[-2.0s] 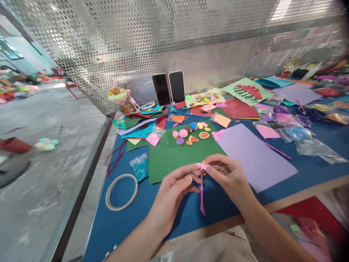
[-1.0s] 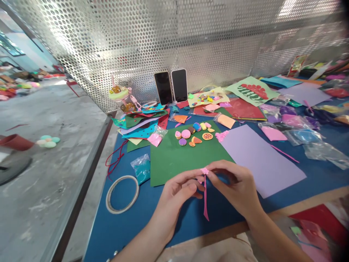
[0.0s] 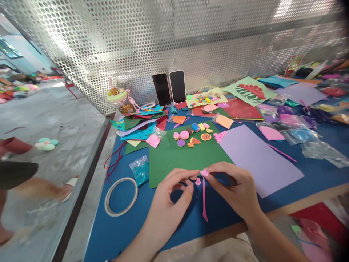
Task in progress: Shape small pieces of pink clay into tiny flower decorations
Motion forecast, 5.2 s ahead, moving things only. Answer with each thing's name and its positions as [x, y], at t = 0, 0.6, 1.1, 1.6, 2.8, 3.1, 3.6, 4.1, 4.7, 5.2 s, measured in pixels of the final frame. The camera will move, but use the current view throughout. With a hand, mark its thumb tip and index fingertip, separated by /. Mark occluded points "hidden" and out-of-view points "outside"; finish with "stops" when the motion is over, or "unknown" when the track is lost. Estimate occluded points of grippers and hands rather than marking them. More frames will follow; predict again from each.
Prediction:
left hand: [195, 184]/[203, 177] [197, 189]/[197, 184] [197, 181]/[197, 183] [196, 182]/[194, 185] [193, 184]/[195, 185] [189, 181]/[193, 179] [189, 177]/[192, 174] [194, 185]/[201, 176] stops

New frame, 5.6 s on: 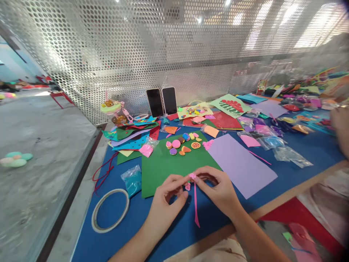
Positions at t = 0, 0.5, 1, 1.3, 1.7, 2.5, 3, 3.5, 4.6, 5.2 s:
tiny pink clay flower: [193, 176] [194, 176] [197, 176] [195, 176] [195, 177] [192, 184] [192, 183] [193, 183] [192, 186] [188, 192]
small lump of pink clay: [188, 186] [188, 186] [188, 186] [190, 186] [189, 190] [188, 190] [187, 191] stops
left hand: [192, 193]/[194, 179] [194, 196]/[196, 178] [186, 191]/[187, 188] [189, 188]/[188, 188] [188, 192]/[188, 192] [189, 193]/[188, 200] [187, 195]/[185, 200] [187, 194]/[185, 199] [185, 193]/[182, 201] [184, 192]/[183, 197]
right hand: [194, 178]/[193, 177] [194, 178]/[194, 176] [196, 178]/[196, 178] [197, 178]/[197, 177] [198, 179]/[197, 178] [195, 186]/[194, 186] [194, 186]/[193, 186] [195, 185]/[194, 187] [194, 186]/[193, 188] [192, 192]/[192, 195]

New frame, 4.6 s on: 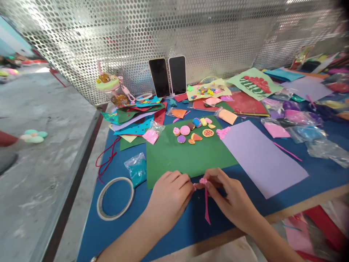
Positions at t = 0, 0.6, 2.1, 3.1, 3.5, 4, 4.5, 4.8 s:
tiny pink clay flower: [203, 181] [199, 188] [200, 175] [201, 174] [201, 171] [208, 171] [199, 178] [198, 179]
left hand: [194, 188]/[190, 194] [192, 185]/[191, 190] [195, 184]/[199, 174] [198, 187]/[200, 172] [200, 190]/[204, 176] [189, 187]/[191, 185] [192, 186]/[190, 189] [191, 186]/[189, 189]
right hand: [206, 182]/[204, 184] [203, 188]/[203, 191] [201, 176]/[200, 175] [200, 178]/[199, 176] [201, 173]/[201, 172] [208, 172]/[209, 172] [202, 180]/[201, 181] [202, 180]/[200, 182]

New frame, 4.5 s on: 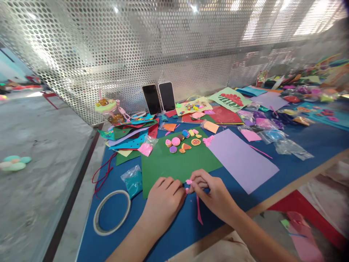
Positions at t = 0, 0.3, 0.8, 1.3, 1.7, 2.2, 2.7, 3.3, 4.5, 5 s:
pink plastic sculpting tool: [198, 206] [198, 207] [198, 207] [199, 208] [199, 208] [199, 209] [196, 209] [196, 222] [195, 213] [195, 212]
tiny pink clay flower: [189, 182] [189, 183] [189, 182] [190, 183] [189, 182] [190, 177] [186, 180] [183, 182] [182, 189] [183, 189]
left hand: [185, 191]/[183, 194] [184, 192]/[183, 195] [182, 192]/[184, 195] [183, 186]/[184, 189] [181, 180]/[180, 180] [185, 182]/[181, 187] [183, 182]/[180, 190] [183, 186]/[181, 187] [174, 199]/[175, 200] [173, 200]/[176, 202]
right hand: [192, 183]/[191, 184] [192, 184]/[190, 185] [192, 185]/[191, 186] [192, 185]/[192, 185] [192, 182]/[191, 184] [189, 179]/[191, 179] [185, 181]/[188, 182] [182, 182]/[183, 185] [182, 190]/[181, 193] [181, 191]/[181, 193]

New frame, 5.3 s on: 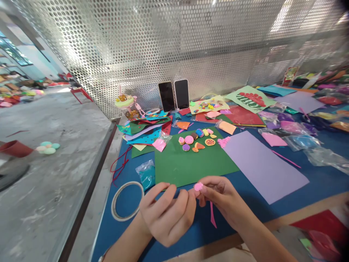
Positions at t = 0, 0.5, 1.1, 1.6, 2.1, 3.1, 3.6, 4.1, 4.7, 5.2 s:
tiny pink clay flower: [198, 187] [205, 179] [207, 180] [211, 177] [207, 180] [202, 185] [200, 185] [201, 185] [200, 183] [201, 181]
left hand: [189, 198]/[192, 199] [193, 187]/[191, 186] [202, 189]/[207, 184] [198, 187]/[202, 182] [199, 188]/[197, 190] [193, 180]/[199, 180] [188, 187]/[202, 184] [191, 185]/[202, 188] [192, 183]/[202, 186] [195, 184]/[202, 182]
right hand: [197, 188]/[195, 193] [203, 179]/[203, 181] [207, 181]/[206, 180] [210, 178]/[209, 178] [206, 181]/[205, 182] [202, 185]/[202, 187] [201, 186]/[200, 186] [201, 185]/[202, 185] [200, 186]/[198, 185] [202, 186]/[202, 187]

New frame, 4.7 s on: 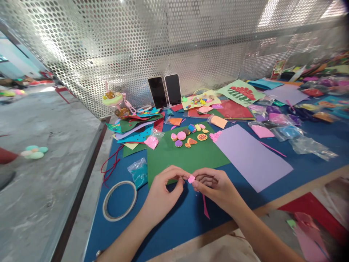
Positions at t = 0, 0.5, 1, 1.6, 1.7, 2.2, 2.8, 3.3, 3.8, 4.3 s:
pink plastic sculpting tool: [204, 203] [204, 202] [204, 199] [204, 199] [204, 199] [204, 200] [204, 199] [204, 196] stops
tiny pink clay flower: [191, 178] [192, 177] [198, 171] [199, 173] [199, 174] [197, 175] [198, 173] [200, 166] [198, 168] [197, 168]
left hand: [183, 179]/[193, 181] [186, 179]/[193, 177] [189, 184]/[191, 181] [192, 184]/[193, 182] [192, 184]/[193, 182] [192, 182]/[192, 184] [188, 178]/[192, 179] [198, 194]/[199, 172] [198, 197]/[198, 171] [197, 197]/[196, 170]
right hand: [191, 181]/[189, 180] [193, 181]/[193, 182] [197, 175]/[198, 175] [198, 177]/[200, 175] [198, 178]/[199, 177] [197, 179]/[198, 179] [198, 175]/[199, 176] [199, 169]/[202, 169] [199, 172]/[198, 171] [198, 175]/[197, 173]

